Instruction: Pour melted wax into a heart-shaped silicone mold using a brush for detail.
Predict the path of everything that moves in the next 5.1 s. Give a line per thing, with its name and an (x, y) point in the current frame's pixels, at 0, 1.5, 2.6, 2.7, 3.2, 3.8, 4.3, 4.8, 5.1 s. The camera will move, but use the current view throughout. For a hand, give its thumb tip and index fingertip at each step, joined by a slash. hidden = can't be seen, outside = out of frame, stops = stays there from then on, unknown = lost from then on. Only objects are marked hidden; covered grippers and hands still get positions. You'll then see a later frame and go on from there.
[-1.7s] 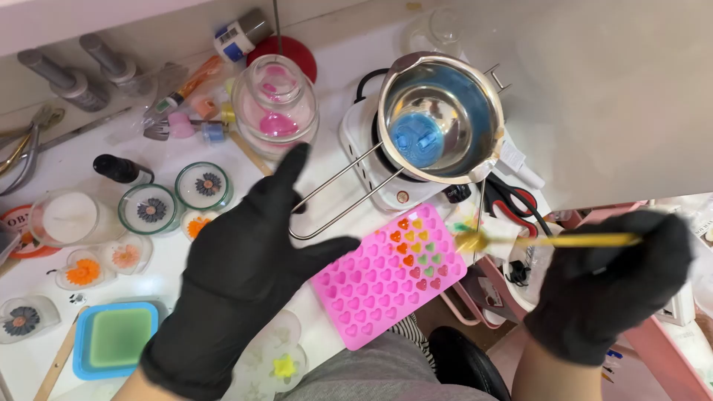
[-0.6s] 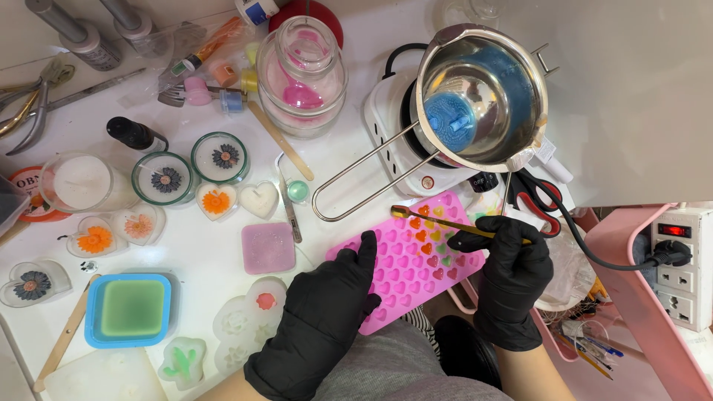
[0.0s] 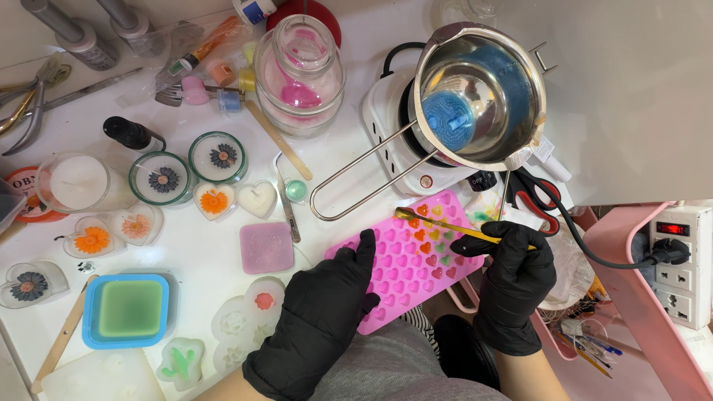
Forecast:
right hand: (518, 237)/(502, 235) (518, 234)/(503, 231) (516, 235)/(503, 231) (515, 234)/(501, 231) (533, 232)/(509, 229) (513, 230)/(503, 230) (510, 228)/(496, 230) (511, 230)/(503, 229) (514, 232)/(505, 234)

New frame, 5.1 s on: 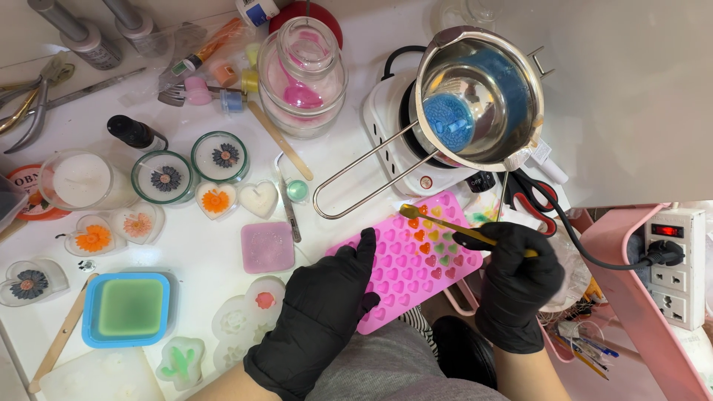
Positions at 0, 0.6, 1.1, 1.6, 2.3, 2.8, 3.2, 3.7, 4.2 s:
gold long-handled spoon: (466, 231) (471, 233) (471, 239) (455, 234) (458, 236) (457, 232) (622, 222) (614, 142) (625, 154)
left hand: (373, 302)/(370, 228) (375, 300)/(368, 231) (372, 301)/(369, 225) (373, 301)/(371, 224) (384, 278)/(370, 208) (391, 262)/(385, 214) (396, 271)/(391, 212) (470, 250)/(493, 206) (482, 207)/(501, 181)
right hand: (514, 232)/(505, 234) (528, 238)/(512, 237) (525, 241)/(517, 239) (505, 237)/(494, 231) (499, 235)/(493, 232) (499, 232)/(490, 228) outside/(676, 254) (684, 187)/(661, 179) (703, 206)/(666, 193)

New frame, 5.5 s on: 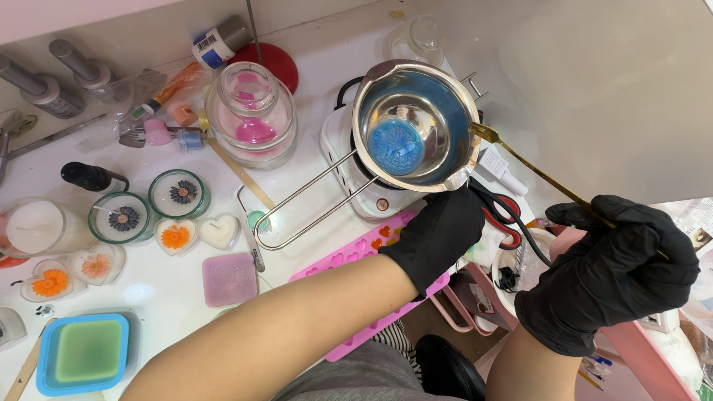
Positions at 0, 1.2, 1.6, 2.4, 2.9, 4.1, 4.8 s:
gold long-handled spoon: (563, 189) (534, 192) (535, 194) (530, 194) (533, 192) (470, 257) (444, 267)
left hand: (456, 210)/(450, 209) (473, 213)/(475, 212) (455, 214)/(457, 208) (453, 217)/(449, 212) (461, 227)/(462, 216) (302, 304)/(306, 283) (327, 340)/(320, 319)
right hand: (634, 231)/(627, 218) (616, 236)/(597, 221) (614, 232)/(587, 218) (601, 233)/(579, 216) (605, 232)/(578, 214) (533, 248)/(509, 250) (485, 255)/(474, 256)

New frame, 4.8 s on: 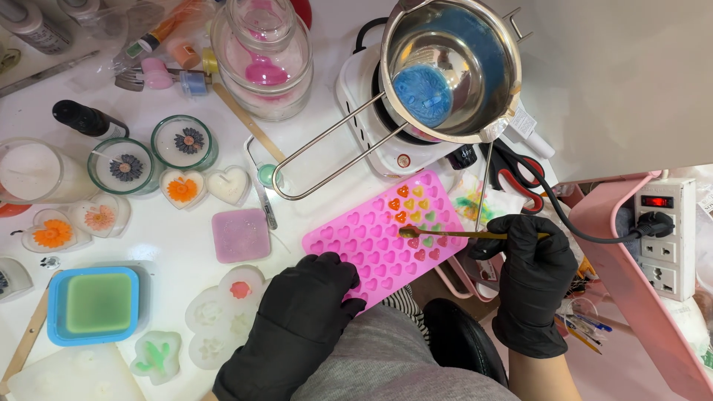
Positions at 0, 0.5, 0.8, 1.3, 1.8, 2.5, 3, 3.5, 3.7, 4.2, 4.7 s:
gold long-handled spoon: (474, 234) (474, 235) (471, 232) (512, 225) (518, 226) (541, 232) (541, 117) (487, 164) (447, 192) (476, 191) (499, 200)
steel melting pot with wire handle: (448, 72) (448, 72) (448, 72) (448, 72) (448, 72) (448, 72) (441, 88) (395, 152) (362, 167) (388, 179) (405, 180)
left hand: (360, 303)/(353, 282) (362, 303)/(354, 283) (363, 302)/(352, 286) (385, 256)/(399, 234) (384, 255)/(400, 235) (371, 261)/(387, 228) (357, 168)/(342, 148) (318, 264)/(278, 243) (293, 298)/(263, 280) (322, 322)/(293, 300) (332, 321)/(305, 309)
right hand: (519, 224)/(506, 225) (518, 226)/(514, 223) (519, 219)/(505, 223) (582, 225)/(560, 234) (590, 221)/(562, 230) (633, 233)/(585, 243) (575, 124)/(582, 110) (524, 154)/(525, 143) (490, 180)/(489, 158) (527, 197)/(517, 185) (571, 213)/(547, 205)

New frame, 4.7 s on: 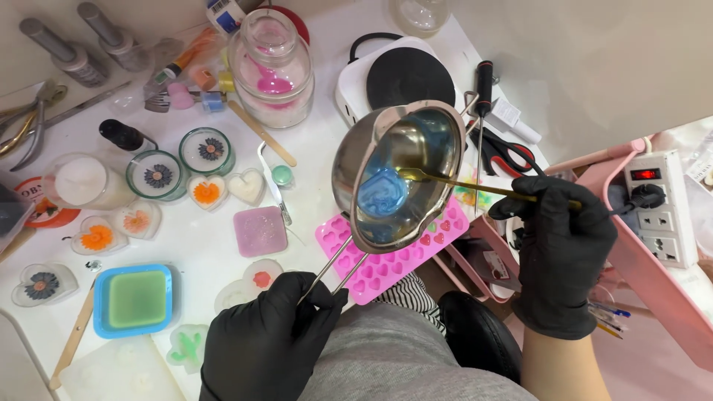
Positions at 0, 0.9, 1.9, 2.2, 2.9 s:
steel melting pot with wire handle: (401, 178) (389, 178) (316, 158) (319, 165) (337, 165)
left hand: (338, 303)/(313, 293) (335, 299)/(306, 282) (259, 337)/(251, 311) (259, 333)/(252, 306) (293, 347)/(269, 333)
right hand: (552, 195)/(533, 190) (545, 191)/(521, 189) (528, 184)/(509, 183) (526, 184)/(509, 183) (536, 183)/(519, 180)

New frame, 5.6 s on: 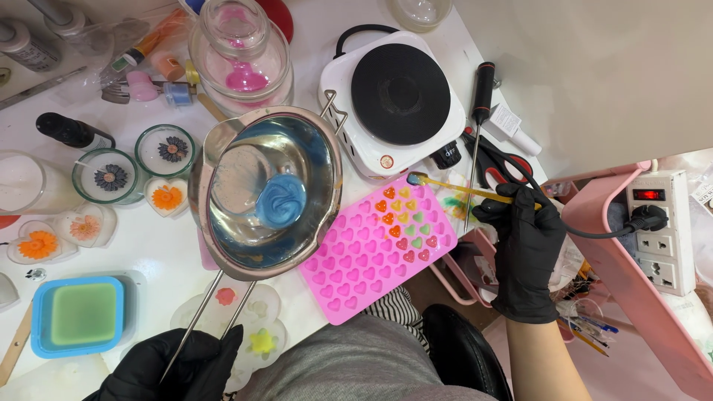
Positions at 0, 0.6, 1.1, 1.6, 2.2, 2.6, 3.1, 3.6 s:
gold long-handled spoon: (474, 192) (490, 197) (432, 211) (466, 204) (475, 192) (476, 199) (487, 189) (442, 203)
steel melting pot with wire handle: hidden (300, 196) (368, 193) (316, 180) (267, 171) (276, 174) (326, 180) (375, 182)
right hand: (523, 195)/(514, 188) (543, 206)/(527, 201) (487, 206)/(470, 203) (528, 200)/(504, 198) (528, 195)/(510, 191) (522, 209)/(519, 199) (534, 202)/(525, 195) (503, 198)/(486, 191)

